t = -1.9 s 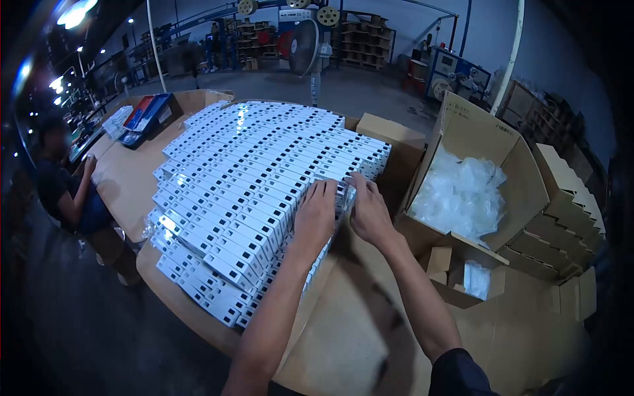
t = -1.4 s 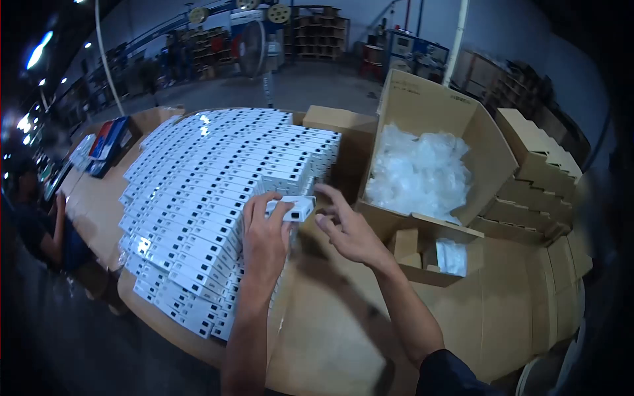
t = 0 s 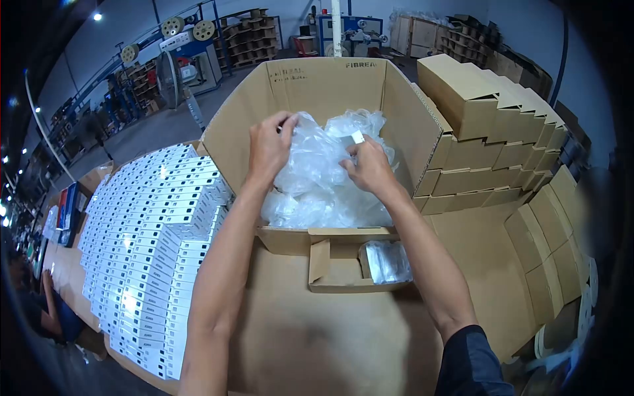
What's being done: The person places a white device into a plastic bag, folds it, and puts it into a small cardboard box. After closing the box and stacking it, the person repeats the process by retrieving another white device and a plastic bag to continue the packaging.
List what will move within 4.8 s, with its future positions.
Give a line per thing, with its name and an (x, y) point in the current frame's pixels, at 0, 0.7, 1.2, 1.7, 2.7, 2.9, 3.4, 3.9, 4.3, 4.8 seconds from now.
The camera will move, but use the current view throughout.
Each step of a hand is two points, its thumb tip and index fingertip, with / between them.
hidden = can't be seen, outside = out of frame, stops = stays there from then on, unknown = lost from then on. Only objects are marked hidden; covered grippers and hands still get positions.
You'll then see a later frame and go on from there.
white square device: (358, 140) (374, 155) outside outside outside outside outside outside outside outside
clear plastic bag: (312, 148) (302, 174) (316, 375) outside outside outside outside outside outside outside
left hand: (295, 117)/(292, 119) (247, 110)/(253, 118) (300, 378)/(314, 374) outside outside/(315, 389) outside/(320, 391) outside/(316, 389) outside/(315, 391) outside/(310, 387) (294, 392)/(303, 377)
right hand: (343, 165)/(349, 156) (346, 187)/(343, 187) (339, 395)/(345, 388) outside (384, 395)/(378, 395) outside outside outside outside outside/(313, 383)

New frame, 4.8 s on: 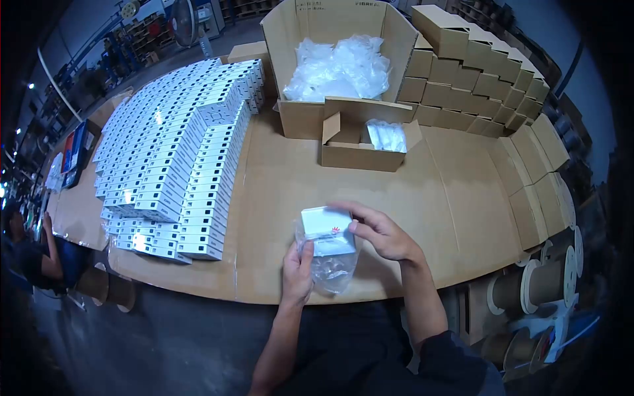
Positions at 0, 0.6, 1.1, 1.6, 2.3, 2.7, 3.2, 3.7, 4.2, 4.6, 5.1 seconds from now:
white square device: (328, 231) (328, 242) (332, 238) (331, 243) (331, 251) (338, 249) (376, 177) (397, 131) (369, 127) (363, 136) (363, 135)
clear plastic bag: (329, 257) (325, 242) (329, 236) (330, 238) (327, 247) (337, 249) (371, 176) (394, 130) (369, 125) (365, 134) (364, 133)
left hand: (308, 241)/(316, 231) (296, 239)/(303, 222) (293, 235)/(309, 223) (305, 234)/(321, 235) (301, 235)/(297, 216) (329, 258)/(332, 242) (345, 202)/(337, 171) (362, 170)/(367, 143) (348, 179)/(363, 149) (348, 183)/(358, 157) (333, 158)/(328, 134)
right hand: (349, 225)/(331, 208) (359, 231)/(356, 226) (339, 244)/(344, 220) (346, 236)/(340, 231) (338, 260)/(334, 241) (350, 252)/(345, 237) (394, 197)/(393, 185) (411, 147)/(416, 137) (372, 135)/(378, 130) (366, 142)/(371, 141) (370, 140)/(371, 136)

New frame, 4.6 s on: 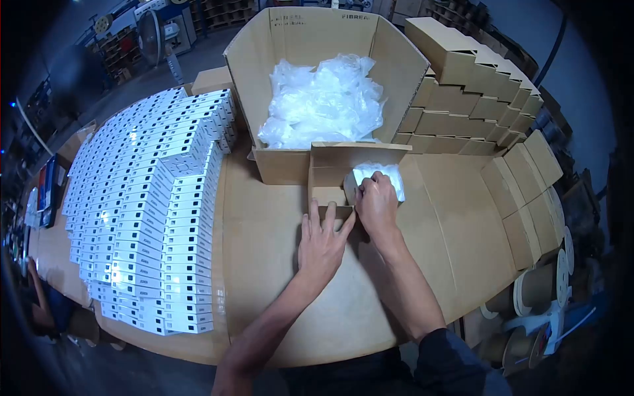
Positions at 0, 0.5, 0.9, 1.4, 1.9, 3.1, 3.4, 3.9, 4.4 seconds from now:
white square device: hidden (176, 158) (176, 158) (179, 156) (223, 161) (385, 93) (395, 209) (390, 296) (373, 307)
clear plastic bag: hidden hidden hidden hidden hidden (331, 110) (348, 240) (354, 309) (347, 317)
left hand: (340, 240)/(352, 213) (324, 222)/(318, 197) (189, 183)/(175, 159) (175, 173)/(173, 153) (228, 202)/(231, 185) (349, 129)/(322, 118) (315, 239)/(324, 232) (325, 325)/(310, 314) (321, 309)/(322, 308)
right hand: (358, 191)/(364, 189) (364, 193)/(365, 186) (268, 175)/(258, 155) (204, 163)/(191, 133) (237, 162)/(224, 154) (361, 119)/(362, 120) (377, 234)/(366, 245) (370, 322)/(369, 316) (358, 331)/(362, 324)

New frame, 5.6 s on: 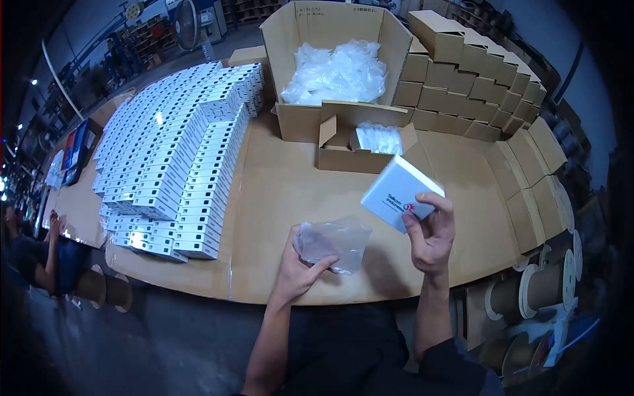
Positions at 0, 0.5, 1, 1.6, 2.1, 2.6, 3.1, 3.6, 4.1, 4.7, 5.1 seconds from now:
white square device: (401, 194) (366, 203) (337, 211) (334, 224) (331, 229) (330, 238) (329, 243) (327, 252) (344, 243) (334, 231) (334, 238)
clear plastic bag: (335, 245) (335, 246) (338, 247) (334, 247) (328, 234) (328, 236) (329, 242) (328, 247) (347, 239) (335, 228) (334, 236)
left hand: (336, 256)/(318, 230) (338, 258)/(317, 231) (340, 255)/(322, 224) (320, 235)/(322, 222) (298, 232)/(305, 218) (298, 236)/(303, 216) (304, 228)/(312, 221) (309, 234)/(307, 225) (329, 240)/(307, 218) (309, 224)/(321, 226) (318, 225)/(328, 229)
right hand: (404, 218)/(415, 197) (387, 217)/(379, 212) (356, 213)/(346, 196) (355, 208)/(359, 196) (359, 228)/(359, 225) (361, 233)/(360, 228) (349, 236)/(349, 234) (351, 241)/(352, 239) (368, 223)/(367, 227) (342, 224)/(355, 205) (345, 239)/(338, 232)

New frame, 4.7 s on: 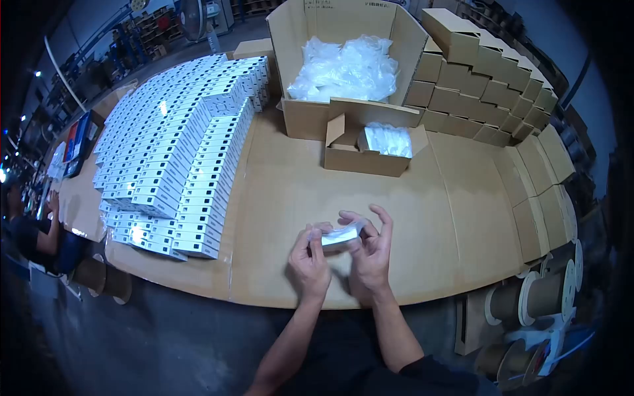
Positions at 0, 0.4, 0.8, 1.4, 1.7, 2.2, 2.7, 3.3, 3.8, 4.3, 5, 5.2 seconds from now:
white square device: (339, 238) (338, 245) (348, 247) (341, 248) (337, 234) (369, 122) (360, 134) stops
clear plastic bag: (341, 235) (339, 243) (346, 243) (340, 246) (336, 233) (369, 119) (361, 131) stops
white square device: hidden hidden hidden hidden hidden hidden hidden (222, 100) (222, 100) (228, 96) (221, 98) (269, 89)
left hand: (313, 229)/(326, 231) (322, 231)/(333, 235) (324, 236)/(334, 237) (326, 245)/(331, 230) (333, 242)/(333, 230) (331, 174)/(336, 144) (325, 172)/(326, 143) (327, 174)/(329, 145) (283, 149)/(278, 114) (213, 109)/(213, 81) (214, 108)/(216, 90) (262, 107)/(266, 92)
right hand: (348, 232)/(362, 211) (350, 247)/(343, 238) (372, 235)/(358, 232) (357, 255)/(354, 241) (361, 246)/(353, 234) (378, 137)/(383, 134) (364, 142)/(370, 137) (366, 146)/(369, 143) (346, 126)/(345, 115) (242, 97)/(235, 78) (243, 100)/(245, 82) (273, 86)/(264, 80)

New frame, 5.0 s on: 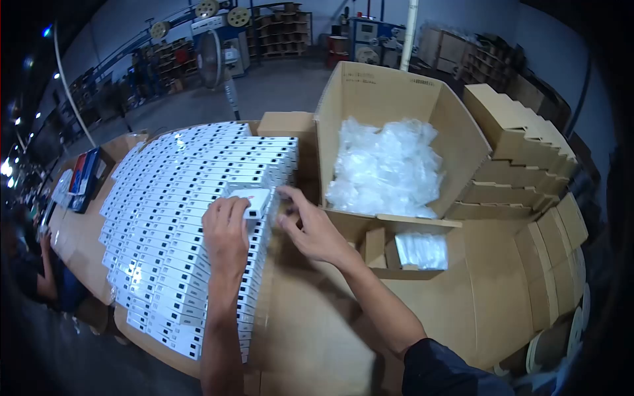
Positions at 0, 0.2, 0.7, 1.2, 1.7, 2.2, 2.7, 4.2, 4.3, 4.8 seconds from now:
white square device: (250, 202) (315, 214) (446, 159) (436, 182) (416, 304) (413, 341) (429, 346) (340, 351) (343, 354) (354, 364)
clear plastic bag: hidden hidden hidden (406, 185) (390, 308) (379, 357) (365, 370) (349, 373) (351, 376) (357, 372)
left hand: (244, 222)/(247, 202) (312, 253)/(320, 241) (390, 166)/(383, 154) (383, 173)/(370, 171) (358, 344)/(364, 323) (342, 364)/(341, 362) (373, 383)/(360, 366) (326, 373)/(336, 358) (326, 372)/(336, 359) (323, 373)/(321, 345)
right hand: (280, 219)/(280, 191) (327, 229)/(312, 213) (443, 166)/(435, 159) (418, 206)/(419, 180) (415, 329)/(399, 323) (402, 365)/(394, 365) (425, 367)/(423, 365) (379, 378)/(390, 347) (377, 376)/(383, 358) (387, 375)/(387, 370)

